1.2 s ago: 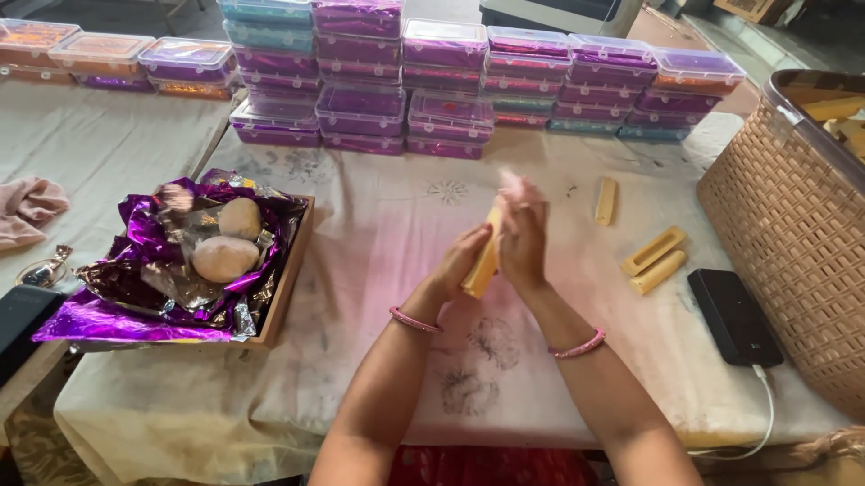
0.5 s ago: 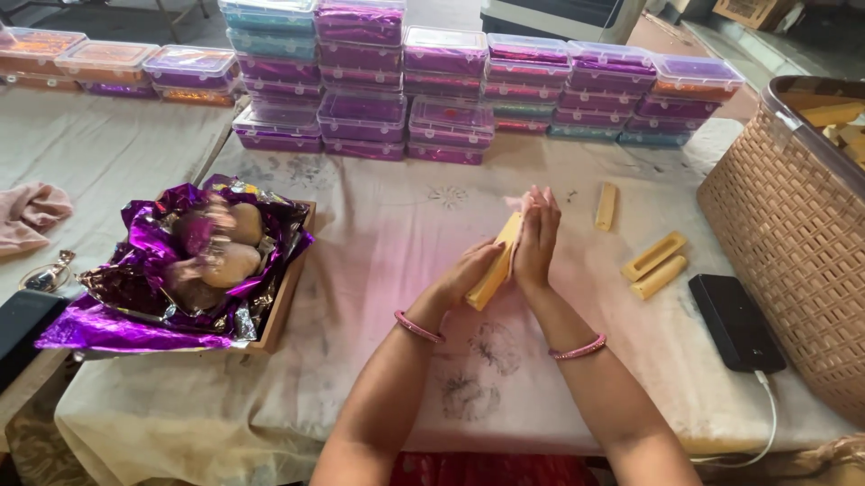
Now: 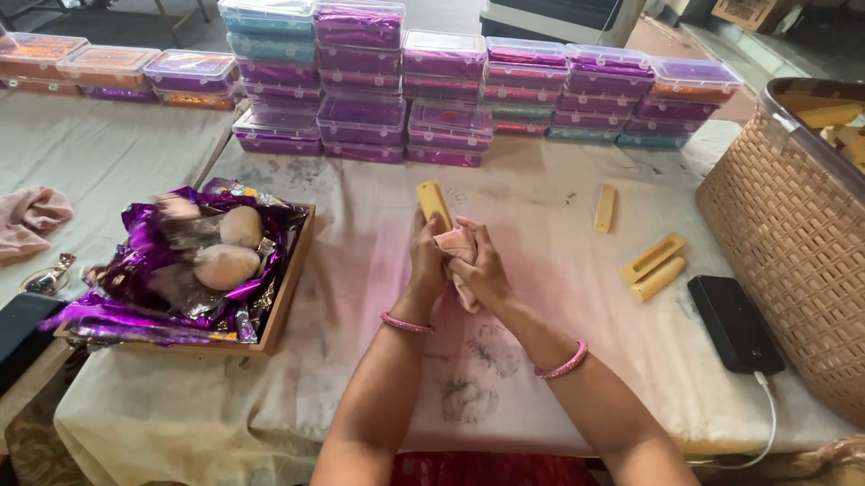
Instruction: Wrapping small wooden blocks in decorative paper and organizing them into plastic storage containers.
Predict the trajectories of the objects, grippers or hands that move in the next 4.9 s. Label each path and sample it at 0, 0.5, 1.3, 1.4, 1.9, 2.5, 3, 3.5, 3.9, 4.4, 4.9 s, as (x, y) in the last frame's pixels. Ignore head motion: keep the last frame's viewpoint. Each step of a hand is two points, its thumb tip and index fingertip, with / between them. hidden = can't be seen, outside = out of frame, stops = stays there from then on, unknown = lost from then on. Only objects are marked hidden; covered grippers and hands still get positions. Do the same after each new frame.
yellow slotted wooden block: (438, 219) (486, 249) (486, 246) (490, 244) (493, 245) (500, 244) (488, 241) (510, 238) (511, 239) (513, 240) (486, 239)
small pink wiping cloth: (458, 254) (517, 248) (521, 228) (528, 227) (466, 237) (477, 239) (510, 232) (469, 224) (472, 230) (472, 228) (506, 240)
left hand: (437, 217)/(434, 195) (478, 262)/(463, 241) (472, 261)/(461, 238) (473, 261)/(462, 239) (470, 261)/(458, 244) (464, 255)/(457, 235) (477, 264)/(468, 237) (472, 258)/(458, 216) (471, 260)/(463, 224) (473, 260)/(461, 219) (470, 260)/(459, 202)
right hand: (454, 251)/(458, 215) (515, 244)/(510, 227) (518, 223)/(523, 215) (529, 218)/(530, 203) (470, 241)/(472, 235) (467, 258)/(465, 243) (507, 223)/(517, 224) (476, 249)/(476, 241) (478, 250)/(477, 238) (478, 251)/(478, 239) (493, 244)/(494, 231)

